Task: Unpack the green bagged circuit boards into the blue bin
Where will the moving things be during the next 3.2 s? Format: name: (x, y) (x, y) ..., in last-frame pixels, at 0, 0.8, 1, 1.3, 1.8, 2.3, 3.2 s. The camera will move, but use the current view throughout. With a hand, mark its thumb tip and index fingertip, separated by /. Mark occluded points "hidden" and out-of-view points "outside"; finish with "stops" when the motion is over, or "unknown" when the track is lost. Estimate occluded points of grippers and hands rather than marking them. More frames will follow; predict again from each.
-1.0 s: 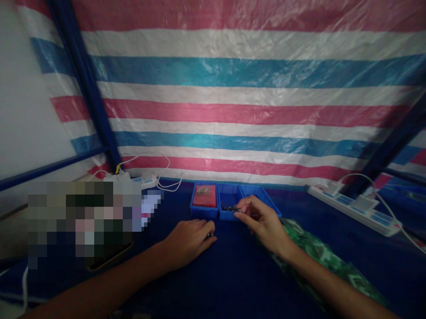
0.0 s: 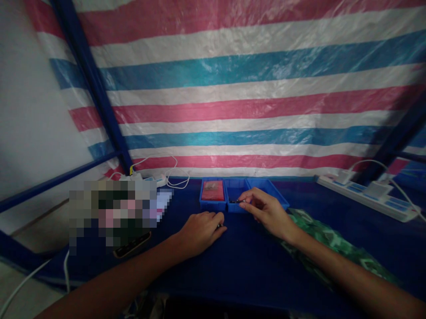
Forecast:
small dark metal screw: (238, 201) (247, 194) (249, 194) (249, 195) (248, 198) (249, 194) (244, 200)
right hand: (240, 203)/(240, 200) (247, 196)/(247, 192) (249, 195)/(249, 192) (248, 197)/(247, 194) (248, 198)/(246, 195) (252, 193)/(248, 192) (247, 202)/(248, 198)

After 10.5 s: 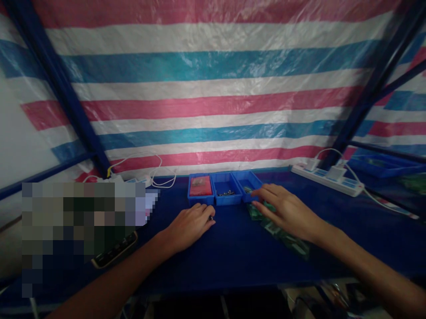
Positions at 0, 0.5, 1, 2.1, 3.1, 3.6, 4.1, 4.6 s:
small dark metal screw: hidden hidden hidden (233, 215) (230, 199) (230, 198) (229, 196) (229, 193)
right hand: (255, 204)/(250, 200) (223, 206)/(224, 211) (215, 223)/(209, 214) (233, 217)/(234, 213) (228, 203)/(232, 199) (228, 202)/(232, 198) (228, 196)/(230, 197) (229, 193)/(232, 196)

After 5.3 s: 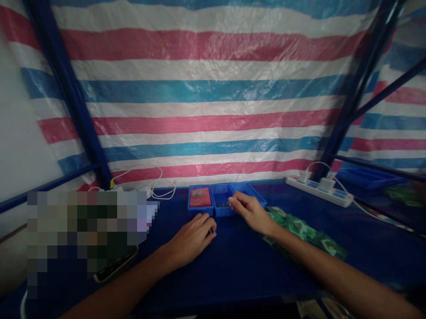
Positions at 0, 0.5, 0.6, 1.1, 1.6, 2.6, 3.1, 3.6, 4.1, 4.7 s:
right hand: (230, 198)/(234, 210) (232, 198)/(234, 206) (231, 199)/(233, 206) (229, 203)/(229, 205) (230, 202)/(229, 203) (231, 206)/(232, 201) (232, 208)/(229, 207) (234, 201)/(228, 199) (229, 211)/(231, 207) (233, 202)/(227, 200)

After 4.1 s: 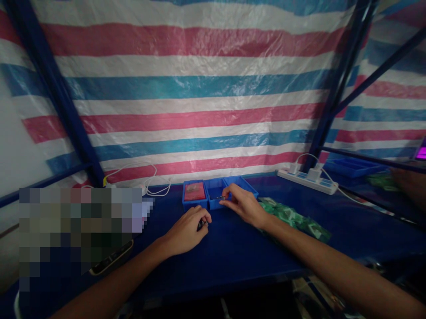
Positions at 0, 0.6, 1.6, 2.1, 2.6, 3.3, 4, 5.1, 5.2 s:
small dark metal screw: (221, 198) (222, 194) (222, 191) (223, 195) (227, 189) (216, 217) (215, 221) (222, 196) (221, 196)
right hand: (222, 202)/(223, 198) (224, 193)/(219, 192) (225, 193)/(221, 187) (222, 195)/(224, 191) (226, 189)/(228, 188) (216, 219)/(216, 218) (216, 226)/(213, 223) (223, 192)/(221, 194) (223, 193)/(220, 194)

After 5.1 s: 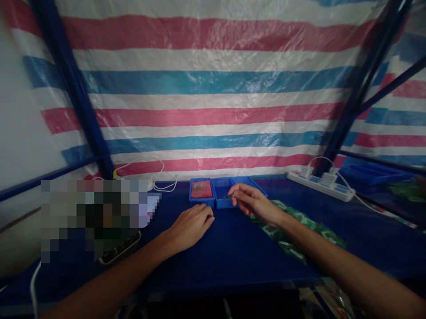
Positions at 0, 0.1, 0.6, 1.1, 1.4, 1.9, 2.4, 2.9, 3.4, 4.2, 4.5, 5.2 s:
left hand: (213, 218)/(212, 221) (213, 218)/(212, 221) (213, 218)/(210, 220) (215, 220)/(212, 222) (213, 216)/(211, 222) (210, 213)/(213, 218) (213, 214)/(218, 217) (207, 226)/(217, 222) (212, 225)/(219, 218) (210, 222)/(218, 216) stops
right hand: (233, 192)/(230, 194) (233, 192)/(229, 193) (231, 202)/(232, 197) (230, 201)/(229, 195) (230, 201)/(229, 196) (229, 201)/(228, 197) (229, 202)/(228, 198) (230, 200)/(228, 197) stops

